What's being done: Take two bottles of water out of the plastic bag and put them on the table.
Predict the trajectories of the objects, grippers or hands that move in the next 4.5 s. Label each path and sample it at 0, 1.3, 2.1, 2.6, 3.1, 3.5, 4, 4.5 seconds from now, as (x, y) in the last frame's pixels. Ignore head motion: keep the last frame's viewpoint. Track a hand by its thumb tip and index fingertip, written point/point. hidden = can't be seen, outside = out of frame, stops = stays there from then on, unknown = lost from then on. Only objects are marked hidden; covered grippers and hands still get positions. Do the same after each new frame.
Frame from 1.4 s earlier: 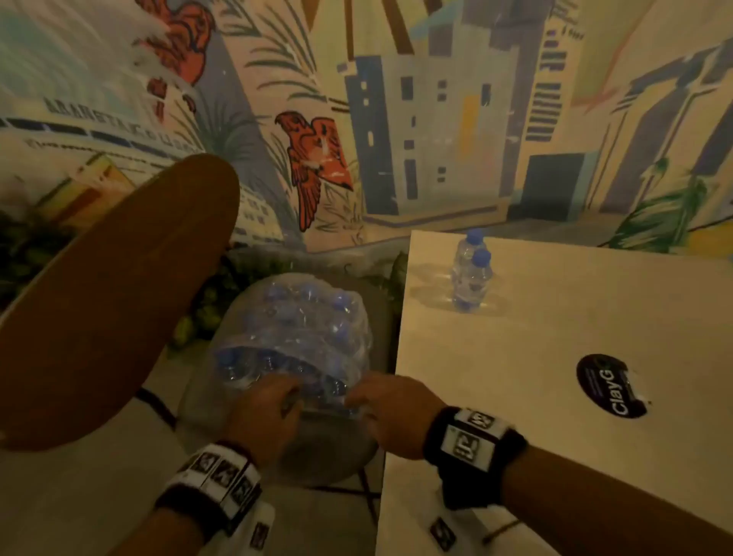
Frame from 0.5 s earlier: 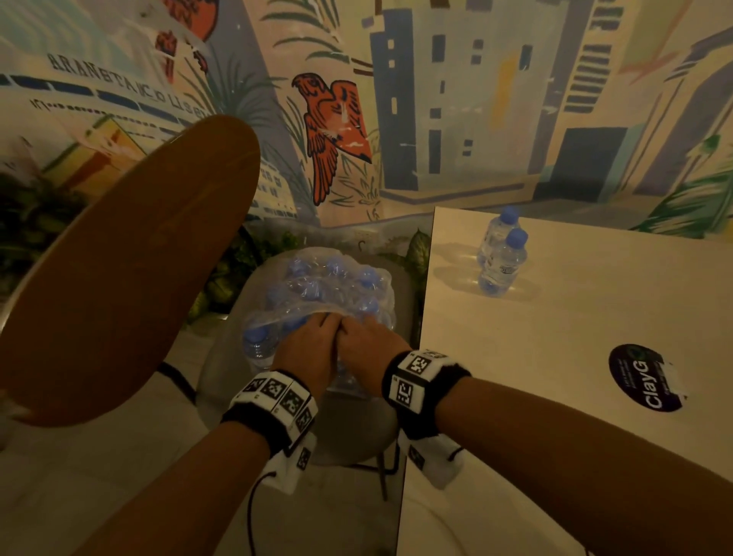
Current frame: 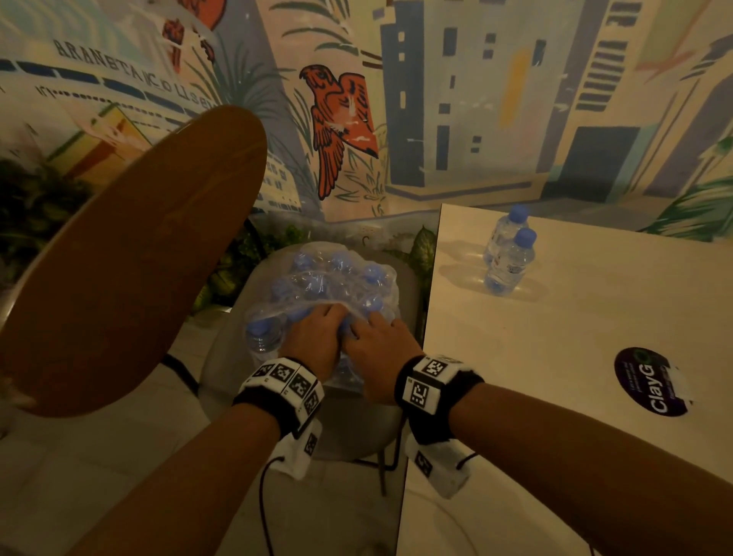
small water bottle with blue cap: hidden (544, 459) (624, 423) (615, 415) (616, 415) (616, 416) (616, 416) (609, 408)
small water bottle with blue cap: hidden (684, 465) (671, 432) (673, 428) (673, 431) (670, 431) (672, 433) (668, 427)
left hand: (341, 333)/(349, 321) (569, 441)/(556, 423) (655, 402)/(656, 394) (647, 401)/(652, 382) (643, 401)/(635, 384) (647, 405)/(636, 387) (643, 406)/(635, 388) (558, 407)/(540, 383)
right hand: (355, 379)/(340, 337) (702, 457)/(687, 433) (700, 422)/(673, 401) (700, 421)/(681, 403) (703, 423)/(671, 406) (696, 426)/(681, 406) (700, 417)/(677, 400) (698, 489)/(671, 444)

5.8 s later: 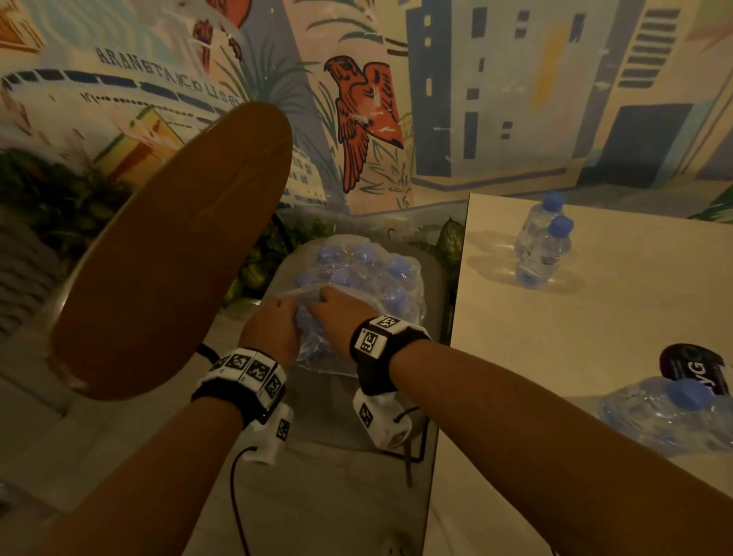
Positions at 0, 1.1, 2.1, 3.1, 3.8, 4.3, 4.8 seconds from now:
small water bottle with blue cap: hidden (610, 501) (695, 479) (709, 482) (688, 456) stops
left hand: (297, 322)/(297, 313) (618, 495)/(609, 464) (713, 462)/(688, 441) (732, 474)/(711, 455) (359, 372)/(354, 369) (357, 326)/(360, 298) (365, 322)/(363, 311)
right hand: (315, 320)/(314, 319) outside outside outside (561, 478)/(539, 449) (367, 379)/(361, 358) (373, 336)/(378, 311)

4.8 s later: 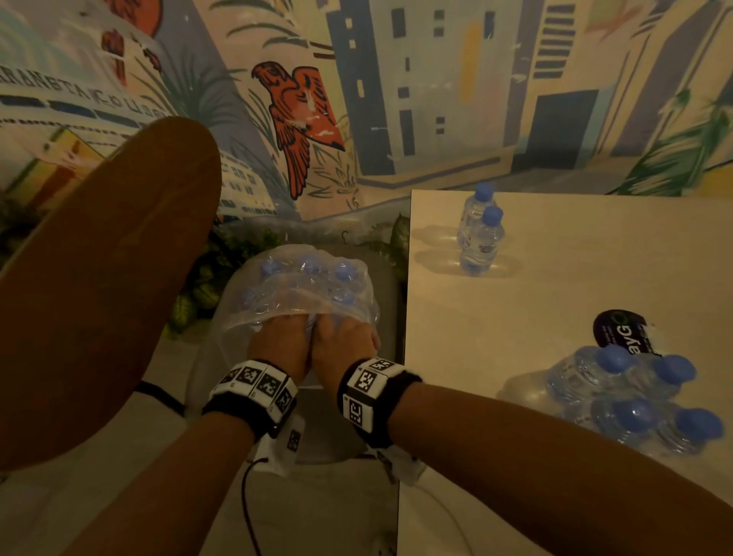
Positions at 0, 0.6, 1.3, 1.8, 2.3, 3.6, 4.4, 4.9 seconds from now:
small water bottle with blue cap: hidden hidden hidden hidden (274, 349) outside outside outside
left hand: (314, 334)/(311, 322) (301, 333)/(292, 305) (290, 334)/(274, 307) (271, 319)/(265, 297) (259, 346)/(257, 330) outside outside/(732, 358) outside
right hand: (322, 348)/(325, 321) (330, 344)/(321, 305) (305, 357)/(281, 292) (273, 320)/(272, 297) (285, 328)/(281, 313) outside outside outside

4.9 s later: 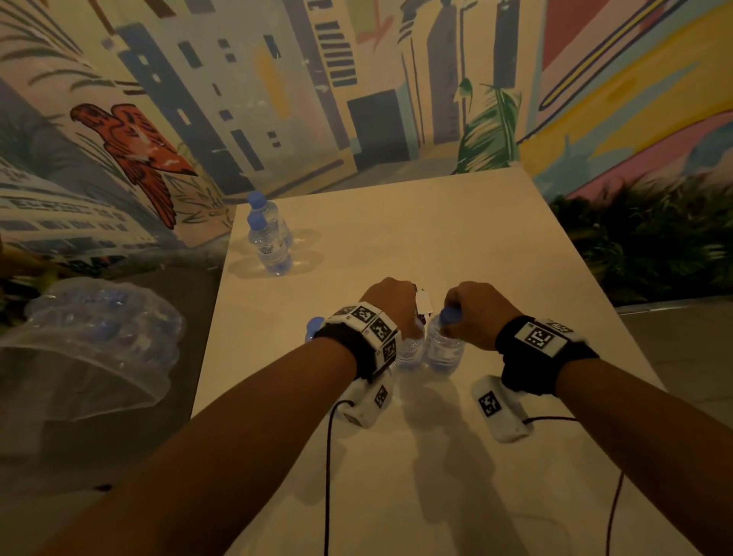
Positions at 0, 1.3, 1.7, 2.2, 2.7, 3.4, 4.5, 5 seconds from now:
small water bottle with blue cap: (410, 343) (412, 346) (412, 346) (411, 349) (377, 331) stops
small water bottle with blue cap: (444, 340) (441, 340) (440, 340) (439, 339) (428, 329) stops
left hand: (423, 330)/(408, 316) (411, 318)/(407, 311) (409, 318)/(407, 311) (413, 323)/(415, 304) (190, 385)/(182, 384) (69, 372)/(81, 355) unknown
right hand: (442, 323)/(451, 319) (450, 319)/(443, 314) (447, 315)/(441, 314) (446, 315)/(442, 314) (371, 416)/(356, 384) (76, 397)/(78, 389) (70, 367)/(64, 336) (76, 356)/(83, 330)

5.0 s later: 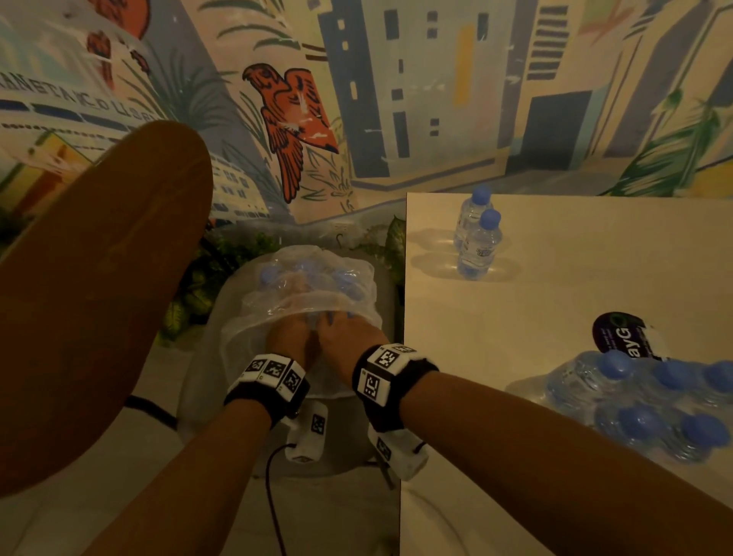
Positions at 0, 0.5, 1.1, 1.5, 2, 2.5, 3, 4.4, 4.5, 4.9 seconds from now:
small water bottle with blue cap: hidden hidden hidden (310, 382) (386, 418) outside outside outside stops
small water bottle with blue cap: hidden hidden hidden (336, 385) (525, 421) outside outside outside stops
left hand: (316, 327)/(312, 326) (309, 322)/(303, 322) (319, 341)/(317, 326) (303, 369)/(305, 360) (382, 392)/(370, 375) outside outside outside stops
right hand: (324, 342)/(322, 312) (314, 328)/(321, 324) (325, 340)/(326, 319) (339, 385)/(332, 361) (550, 396)/(531, 367) outside outside outside stops

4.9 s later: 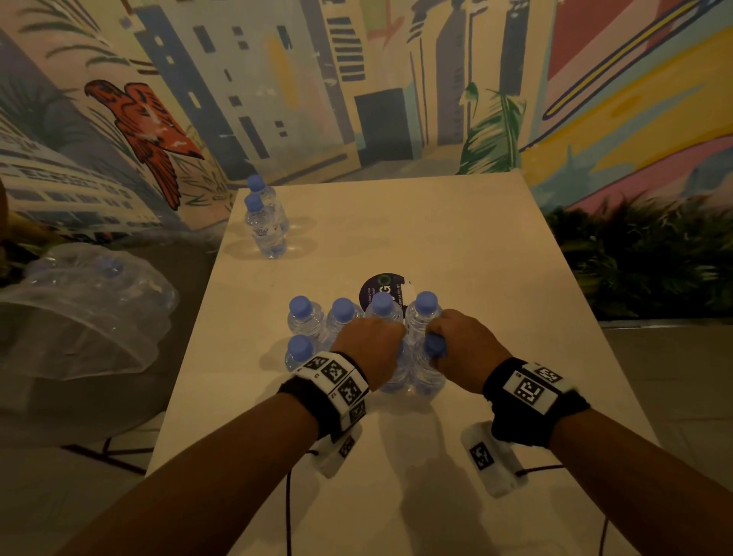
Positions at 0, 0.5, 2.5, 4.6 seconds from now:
left hand: (397, 339)/(394, 343) (205, 315)/(196, 319) (44, 298)/(39, 285) (354, 373)/(373, 336)
right hand: (430, 352)/(431, 343) (376, 388)/(373, 363) (84, 275)/(100, 266) (531, 435)/(517, 410)

